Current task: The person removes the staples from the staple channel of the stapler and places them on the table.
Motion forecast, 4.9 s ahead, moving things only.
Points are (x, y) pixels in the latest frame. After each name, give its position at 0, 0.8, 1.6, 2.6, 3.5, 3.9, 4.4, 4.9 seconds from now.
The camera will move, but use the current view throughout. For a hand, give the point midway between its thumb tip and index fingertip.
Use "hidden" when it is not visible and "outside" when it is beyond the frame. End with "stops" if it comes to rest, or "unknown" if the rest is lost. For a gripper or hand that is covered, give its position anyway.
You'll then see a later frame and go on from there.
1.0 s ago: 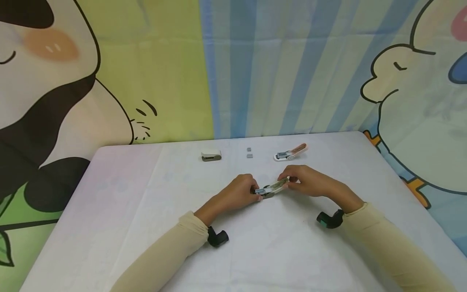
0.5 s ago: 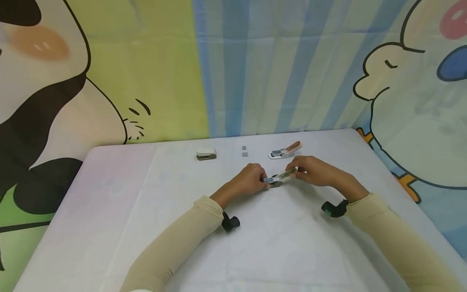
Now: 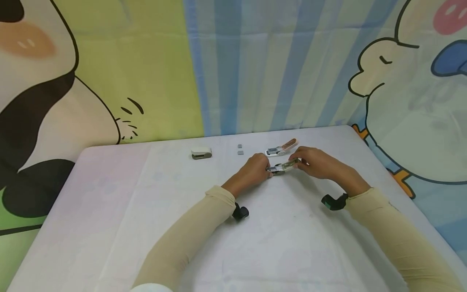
white and gray stapler: (201, 153) (201, 153) (201, 153) (201, 153) (201, 153) (203, 159) (208, 166) (222, 183)
left hand: (269, 173) (273, 170) (250, 166) (195, 147) (198, 157) (201, 162) (206, 173) (222, 189)
right hand: (291, 164) (294, 160) (276, 147) (214, 148) (200, 155) (202, 162) (207, 170) (222, 189)

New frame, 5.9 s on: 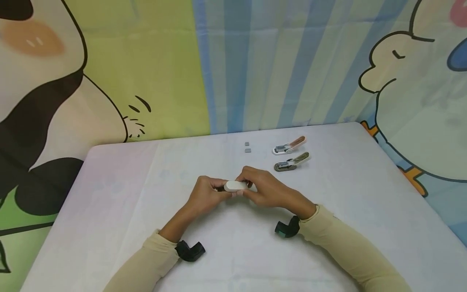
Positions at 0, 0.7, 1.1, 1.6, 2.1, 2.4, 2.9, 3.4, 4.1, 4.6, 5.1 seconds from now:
small silver staple strip: hidden hidden hidden hidden hidden hidden hidden (233, 186) (234, 186) (238, 185) (245, 174)
left hand: (234, 191) (236, 192) (233, 187) (228, 182) (229, 186) (230, 185) (233, 185) (235, 187) (235, 188) (234, 184) (234, 191)
right hand: (235, 191) (233, 190) (238, 184) (244, 177) (244, 183) (235, 185) (234, 190) (234, 190) (235, 189) (237, 186) (244, 176)

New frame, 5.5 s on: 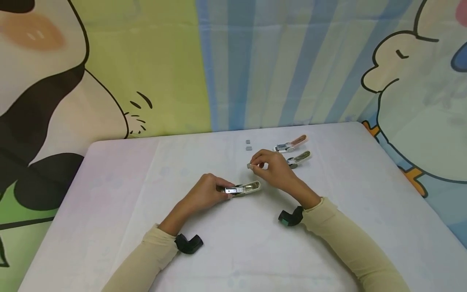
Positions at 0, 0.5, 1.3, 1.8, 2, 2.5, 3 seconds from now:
white and gray stapler: (240, 189) (241, 194) (241, 193) (241, 193) (240, 193) (242, 193) (249, 195)
small silver staple strip: (250, 166) (250, 158) stops
left hand: (231, 193) (232, 198) (232, 197) (232, 197) (232, 197) (232, 196) (239, 200)
right hand: (249, 168) (250, 158) (253, 155) (254, 154) (250, 162) (250, 194) (260, 192)

